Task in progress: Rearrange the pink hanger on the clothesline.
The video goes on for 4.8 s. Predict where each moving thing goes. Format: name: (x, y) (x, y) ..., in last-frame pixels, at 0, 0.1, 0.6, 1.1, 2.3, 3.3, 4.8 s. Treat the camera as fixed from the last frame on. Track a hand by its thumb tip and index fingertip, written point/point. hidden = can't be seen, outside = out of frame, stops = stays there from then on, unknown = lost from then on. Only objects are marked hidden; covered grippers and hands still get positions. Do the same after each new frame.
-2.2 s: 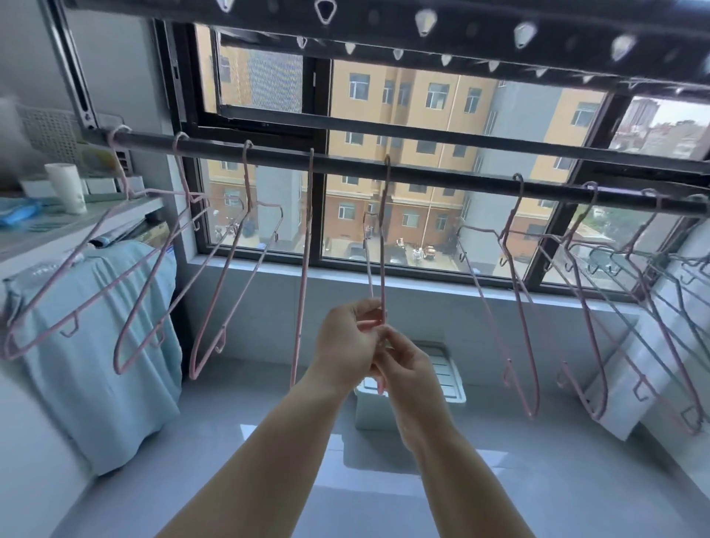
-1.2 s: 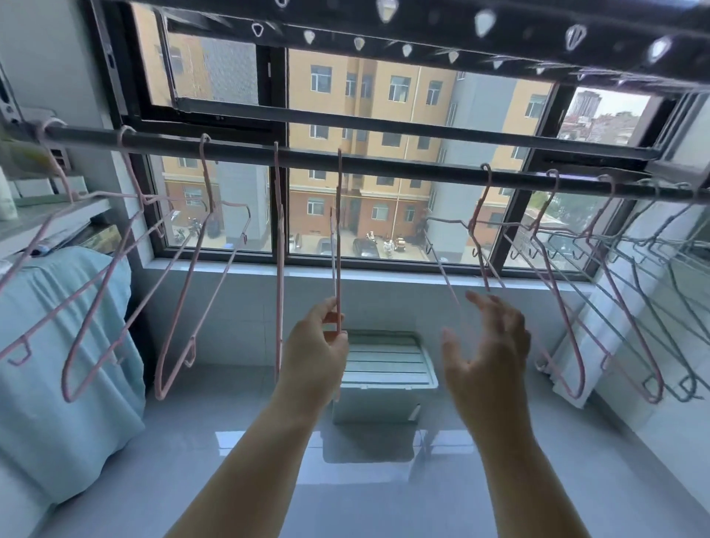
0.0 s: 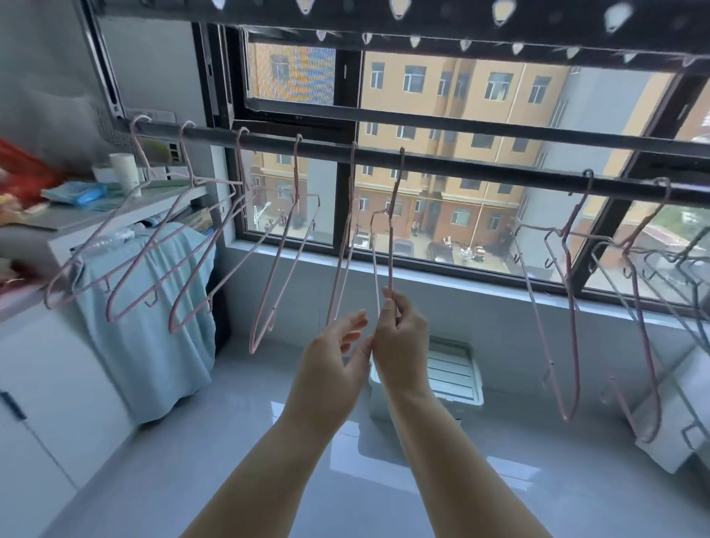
pink hanger: (386, 261) (382, 261) (398, 269) (393, 263) (400, 267) (397, 278) (397, 278)
pink hanger: (555, 294) (555, 294) (555, 294) (565, 291) (473, 277) (477, 273) (484, 288)
pink hanger: (627, 305) (627, 305) (627, 305) (627, 305) (627, 305) (629, 304) (533, 278)
left hand: (373, 333)/(368, 304) (366, 331)/(364, 302) (389, 346)/(379, 309) (388, 345)/(393, 299) (390, 341)/(390, 298) (504, 358)/(473, 303) (564, 340)/(557, 317)
right hand: (389, 298)/(379, 285) (385, 299)/(377, 286) (400, 312)/(403, 304) (561, 343)/(571, 337) (480, 319)/(475, 303) (637, 375)/(660, 355) (550, 347)/(536, 329)

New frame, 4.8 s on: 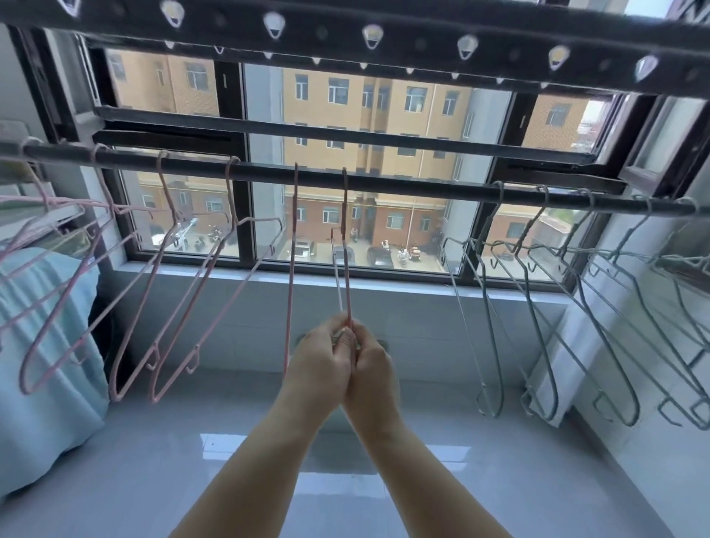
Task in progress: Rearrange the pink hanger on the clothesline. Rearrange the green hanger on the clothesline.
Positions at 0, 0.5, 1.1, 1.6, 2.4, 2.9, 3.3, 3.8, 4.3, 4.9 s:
pink hanger: (344, 272) (344, 277) (341, 293) stops
green hanger: (479, 297) (479, 297) (474, 294) (439, 285) (394, 285) (398, 286) (409, 297) stops
green hanger: (527, 302) (527, 302) (527, 302) (527, 302) (527, 302) (527, 302) (509, 293) (490, 285) (476, 292) (506, 300)
left hand: (347, 327)/(350, 306) (357, 335)/(350, 307) (469, 352)/(456, 333) (441, 338)/(437, 314) (405, 345)/(402, 318) (419, 370)/(404, 321) (516, 334)/(497, 317) (480, 333)/(490, 319) (473, 342)/(466, 322) (576, 338)/(561, 321)
right hand: (341, 335)/(336, 320) (353, 358)/(346, 336) (469, 377)/(473, 348) (429, 378)/(422, 346) (396, 379)/(381, 357) (528, 367)/(556, 342) (517, 359)/(504, 347) (482, 353)/(482, 341) (487, 369)/(486, 334) (585, 369)/(566, 344)

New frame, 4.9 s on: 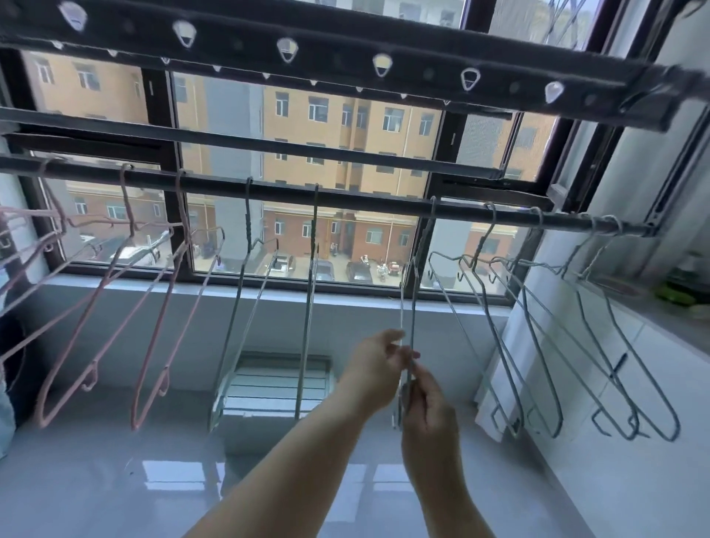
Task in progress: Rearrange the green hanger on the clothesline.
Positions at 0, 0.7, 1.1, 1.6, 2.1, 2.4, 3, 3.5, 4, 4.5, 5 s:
green hanger: (410, 308) (375, 304) (359, 303) (347, 312) (352, 308) stops
green hanger: (479, 316) (479, 316) (479, 316) (479, 316) (479, 316) (475, 316) (428, 310) (407, 310) (402, 310) (391, 310) (396, 313)
left hand: (406, 349)/(404, 332) (387, 353)/(378, 329) (373, 353)/(361, 328) (363, 364)/(349, 334) (399, 374)/(382, 325) (417, 380)/(413, 336) (379, 376)/(377, 340) (361, 386)/(367, 344) (362, 390)/(368, 351) (370, 388)/(377, 349) (409, 387)/(410, 343)
right hand: (409, 382)/(391, 356) (374, 391)/(371, 355) (360, 391)/(354, 357) (376, 403)/(374, 379) (514, 432)/(514, 409) (510, 395)/(492, 385) (440, 378)/(425, 364) (419, 383)/(405, 364) (413, 379)/(400, 359) (401, 386)/(387, 365) (412, 387)/(415, 362)

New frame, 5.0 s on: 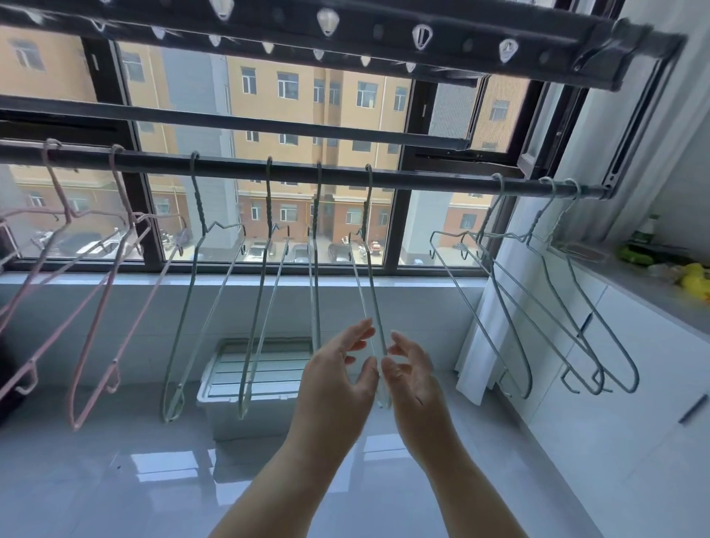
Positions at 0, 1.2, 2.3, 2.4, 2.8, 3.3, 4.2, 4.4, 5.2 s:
green hanger: (488, 286) (469, 272) (442, 286) (448, 284) (461, 285) (457, 281) (443, 280) (447, 280) (464, 280)
green hanger: (544, 286) (544, 286) (544, 286) (544, 286) (539, 283) (516, 282) (511, 285) (511, 285) (520, 275)
green hanger: (579, 288) (579, 288) (579, 288) (579, 288) (579, 288) (579, 288) (546, 281) (549, 280) (560, 286)
left hand: (378, 355)/(377, 313) (472, 333)/(467, 308) (454, 343)/(444, 313) (460, 345)/(447, 312) (469, 346)/(456, 312) (468, 343)/(452, 310) (448, 346)/(436, 310) (451, 347)/(438, 311) (472, 351)/(456, 312)
right hand: (381, 355)/(385, 332) (467, 357)/(456, 336) (550, 338)/(565, 316) (570, 337)/(589, 315) (564, 327)/(553, 307) (539, 323)/(531, 303) (580, 320)/(570, 302) (575, 318)/(574, 304) (536, 310)/(520, 302)

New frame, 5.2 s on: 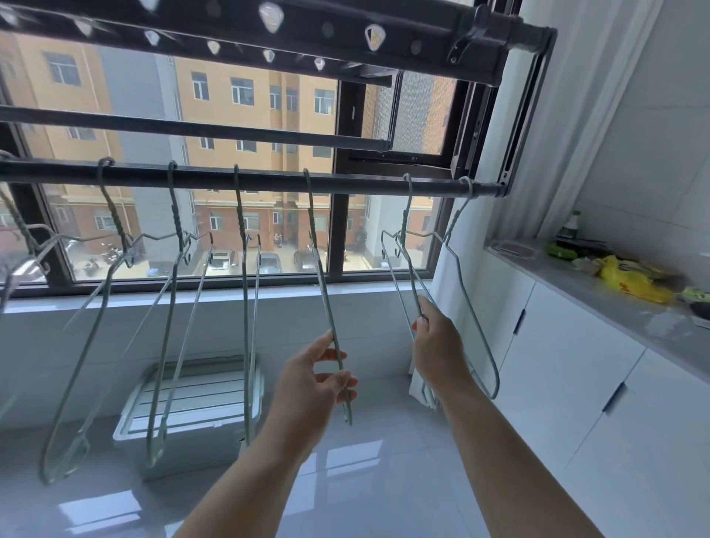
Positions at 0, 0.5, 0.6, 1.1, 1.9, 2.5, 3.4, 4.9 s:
green hanger: (109, 322) (109, 322) (109, 322) (109, 322) (109, 322) (109, 322) (109, 322) (87, 309)
green hanger: (177, 316) (177, 316) (177, 316) (177, 316) (177, 316) (177, 316) (185, 296) (199, 302)
green hanger: (248, 308) (248, 308) (248, 308) (248, 308) (234, 292) (275, 295) (269, 300) (269, 300)
green hanger: (326, 294) (343, 295) (343, 295) (352, 291) (338, 296) stops
left hand: (348, 373)/(336, 329) (365, 370)/(352, 326) (365, 370)/(353, 325) (374, 368)/(359, 323) (234, 364)/(237, 337) (280, 359)/(273, 326) (186, 379)/(194, 360) (28, 423)/(42, 377)
right hand: (427, 319)/(414, 311) (425, 314)/(415, 297) (423, 313)/(417, 291) (412, 309)/(426, 289) (218, 405)/(192, 397) (263, 405)/(239, 379) (157, 444)/(166, 383) (25, 452)/(51, 392)

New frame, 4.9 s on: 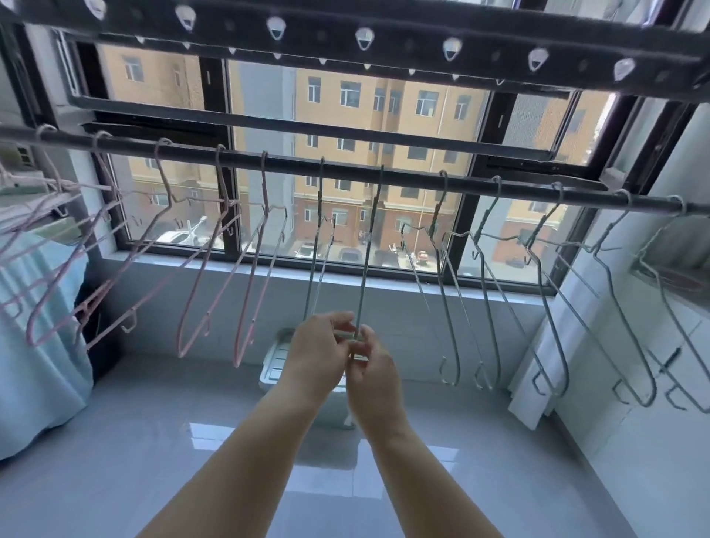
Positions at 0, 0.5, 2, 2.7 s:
pink hanger: (259, 266) (259, 266) (253, 253) (237, 257)
left hand: (352, 339)/(352, 312) (360, 341)/(360, 310) (236, 344)/(241, 301) (200, 360)/(213, 308)
right hand: (353, 358)/(356, 323) (364, 362)/(363, 327) (287, 338)/(302, 308) (284, 363)/(305, 323)

